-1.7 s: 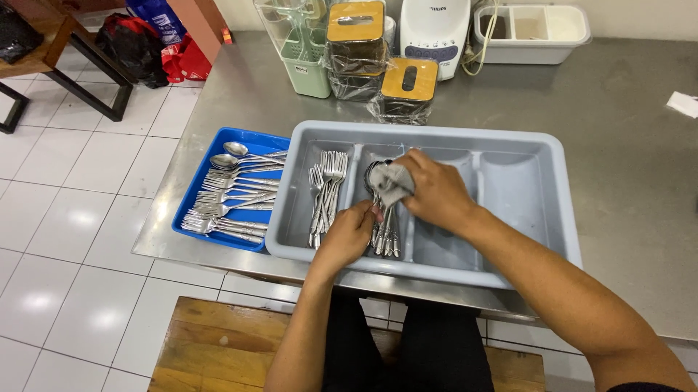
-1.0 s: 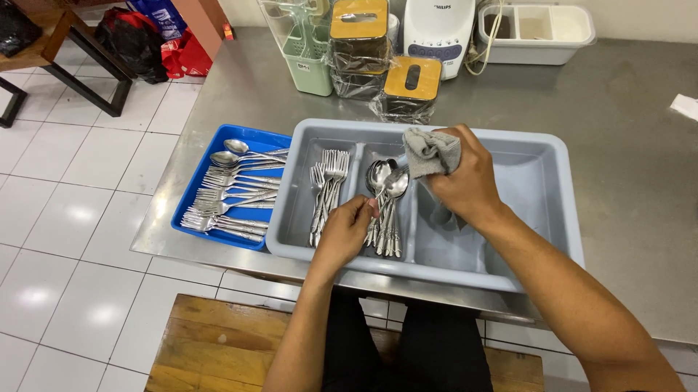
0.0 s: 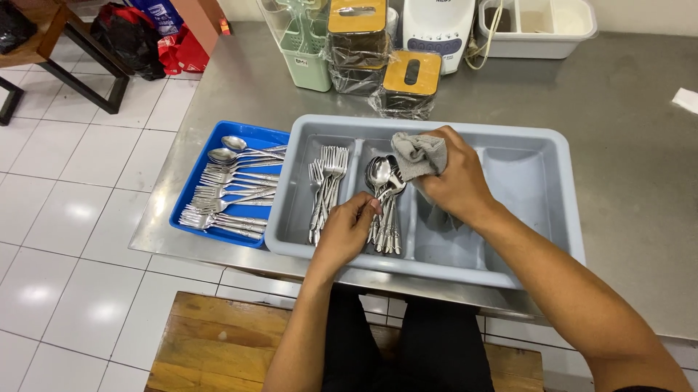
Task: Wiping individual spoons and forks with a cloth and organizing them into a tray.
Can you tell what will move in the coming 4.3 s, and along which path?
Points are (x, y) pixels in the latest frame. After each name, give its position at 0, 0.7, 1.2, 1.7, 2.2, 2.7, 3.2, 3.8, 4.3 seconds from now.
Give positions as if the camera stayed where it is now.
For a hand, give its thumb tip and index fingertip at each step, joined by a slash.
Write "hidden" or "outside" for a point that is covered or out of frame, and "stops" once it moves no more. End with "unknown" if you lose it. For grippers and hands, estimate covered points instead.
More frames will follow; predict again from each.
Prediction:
gray cloth: (419, 155) (403, 172) (433, 150) (403, 174) (403, 172) (403, 173) (407, 167) (402, 170) (390, 184)
steel fork: (383, 192) (382, 198) (384, 190) (379, 193) (379, 193) (379, 194) (380, 193) (379, 192) (372, 203)
right hand: (421, 172)/(415, 144) (413, 189)/(402, 160) (435, 164)/(424, 142) (407, 192)/(399, 162) (410, 192)/(400, 161) (411, 189)/(399, 162) (417, 184)/(409, 153) (414, 189)/(405, 156) (402, 197)/(389, 169)

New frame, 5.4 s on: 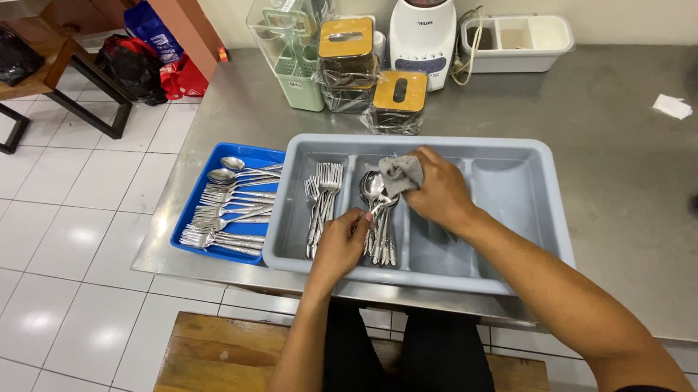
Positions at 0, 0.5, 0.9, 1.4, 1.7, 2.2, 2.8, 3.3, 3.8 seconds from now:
gray cloth: (400, 174) (393, 184) (384, 198) (385, 198) (399, 177) (390, 187) (388, 194) (388, 193) (402, 173)
steel fork: (381, 207) (376, 209) (366, 216) (367, 217) (379, 208) (373, 210) (370, 214) (371, 213) (363, 204)
left hand: (367, 217)/(373, 229) (370, 217)/(375, 227) (365, 219)/(372, 228) (368, 217)/(373, 228) (370, 216)/(375, 227) (370, 218)/(376, 228) (368, 217)/(374, 229) (369, 217)/(376, 228) (351, 216)/(363, 222)
right hand: (410, 190)/(403, 163) (402, 201)/(394, 174) (393, 210)/(381, 187) (394, 210)/(383, 185) (409, 193)/(401, 166) (399, 203)/(390, 177) (398, 208)/(384, 183) (396, 206)/(385, 181) (410, 190)/(406, 163)

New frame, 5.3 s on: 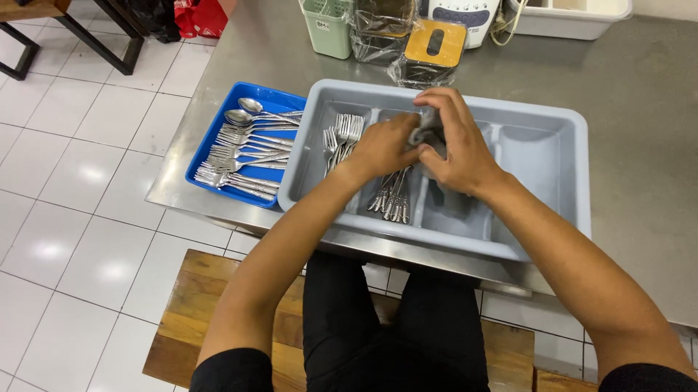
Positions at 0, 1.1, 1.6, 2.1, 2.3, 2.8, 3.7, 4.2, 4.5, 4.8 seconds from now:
gray cloth: (428, 133) (454, 164) (455, 164) (455, 165) (454, 165) (455, 166) (402, 134) (388, 143) stops
left hand: (424, 150)/(415, 129) (446, 150)/(427, 126) (442, 147)/(426, 127) (443, 151)/(424, 130) (441, 148)/(423, 130) (440, 148)/(423, 129) (395, 139)/(394, 134) (292, 126)/(290, 118) (238, 153)/(242, 151) (250, 161)/(254, 156)
right hand: (423, 148)/(416, 104) (281, 274)/(280, 258) (335, 296)/(264, 335) (384, 217)/(331, 241) (448, 176)/(417, 191) (410, 252)/(348, 274) (393, 162)/(397, 95) (381, 157)/(387, 123) (384, 157)/(391, 127) (386, 157)/(392, 128)

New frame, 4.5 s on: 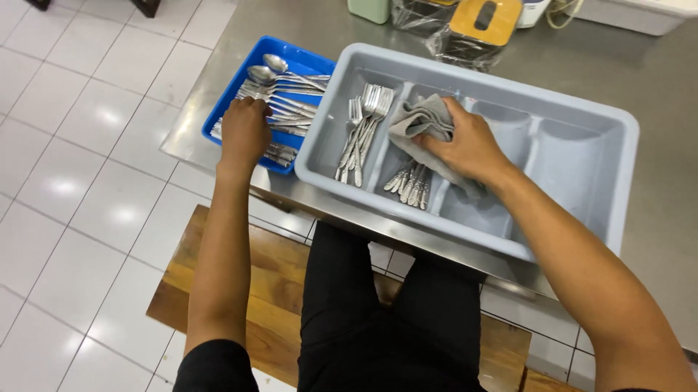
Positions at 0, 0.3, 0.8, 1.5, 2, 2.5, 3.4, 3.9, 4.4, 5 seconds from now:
gray cloth: (423, 126) (424, 127) (428, 123) (479, 102) (479, 106) (470, 114) (451, 122) (451, 121) (436, 138) (432, 142)
steel fork: hidden hidden (280, 73) (422, 107) (424, 114) (421, 132) (417, 136) (416, 139) (414, 143) (445, 106)
left hand: (262, 117)/(266, 116) (272, 127)/(277, 122) (272, 91)/(276, 86) (408, 134)/(422, 146) (406, 141)/(415, 158) (415, 151)/(413, 165) (418, 164)/(412, 166) (413, 172)/(411, 165) (416, 174)/(411, 168) (431, 161)/(423, 155)
right hand: (414, 139)/(426, 107) (416, 139)/(426, 108) (420, 133)/(430, 104) (477, 102)/(482, 86) (475, 114)/(474, 82) (452, 111)/(467, 95) (464, 134)/(458, 104) (466, 133)/(456, 105) (458, 147)/(441, 119) (439, 160)/(432, 126)

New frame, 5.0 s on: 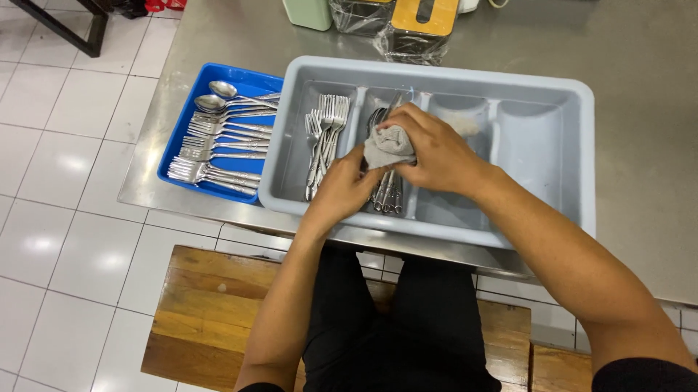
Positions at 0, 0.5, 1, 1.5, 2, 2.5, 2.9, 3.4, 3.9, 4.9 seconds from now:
gray cloth: (388, 146) (377, 146) (402, 129) (389, 146) (398, 128) (373, 150) (391, 122) (425, 107) (424, 103) (381, 146)
steel fork: (392, 109) (377, 112) (362, 120) (366, 103) (354, 115) (378, 109) (370, 152) (379, 143) (375, 140) (395, 110)
left hand: (389, 167)/(381, 161) (387, 160)/(376, 152) (380, 150)/(371, 152) (373, 142)/(374, 152) (355, 134)/(364, 156) (388, 180)/(379, 159) (380, 177)/(378, 170) (388, 186)/(380, 179) (372, 165)/(362, 181) (364, 171)/(356, 184)
right hand: (399, 162)/(384, 130) (378, 165)/(383, 130) (390, 126)/(397, 135) (388, 122)/(405, 98) (398, 126)/(403, 107) (381, 166)/(374, 138) (405, 140)/(395, 105) (423, 119)/(422, 80) (420, 116)/(420, 90) (390, 163)/(379, 135)

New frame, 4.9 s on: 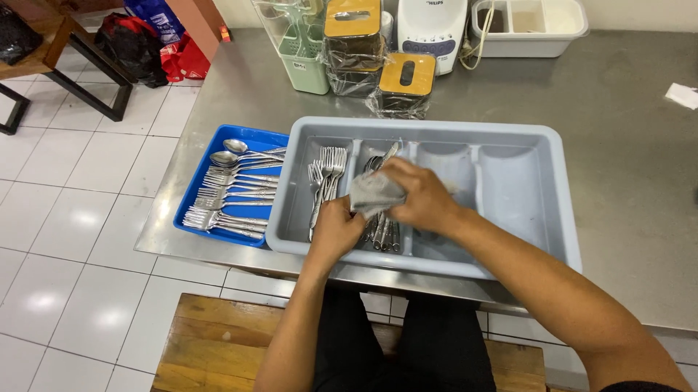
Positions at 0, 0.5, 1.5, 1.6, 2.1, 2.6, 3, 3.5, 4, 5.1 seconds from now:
gray cloth: (375, 192) (379, 186) (406, 152) (391, 168) (405, 152) (403, 152) (375, 190) (379, 186) (427, 136) (417, 148)
steel fork: (386, 160) (387, 160) (374, 186) (369, 194) (375, 186) (375, 186) (357, 208) (358, 206) (382, 173) (373, 160)
left hand: (362, 214)/(355, 226) (366, 210)/(358, 226) (367, 213)/(362, 227) (366, 213)/(362, 228) (369, 212)/(360, 227) (367, 211)/(362, 227) (364, 211)/(358, 228) (367, 212)/(360, 228) (364, 195)/(368, 224) (364, 194)/(371, 206)
right hand: (385, 206)/(373, 182) (392, 197)/(382, 174) (411, 169)/(410, 147) (399, 183)/(397, 159) (411, 171)/(408, 146) (408, 171)/(408, 145) (383, 202)/(372, 175) (387, 200)/(376, 173) (422, 141)/(425, 130) (409, 154)/(408, 135)

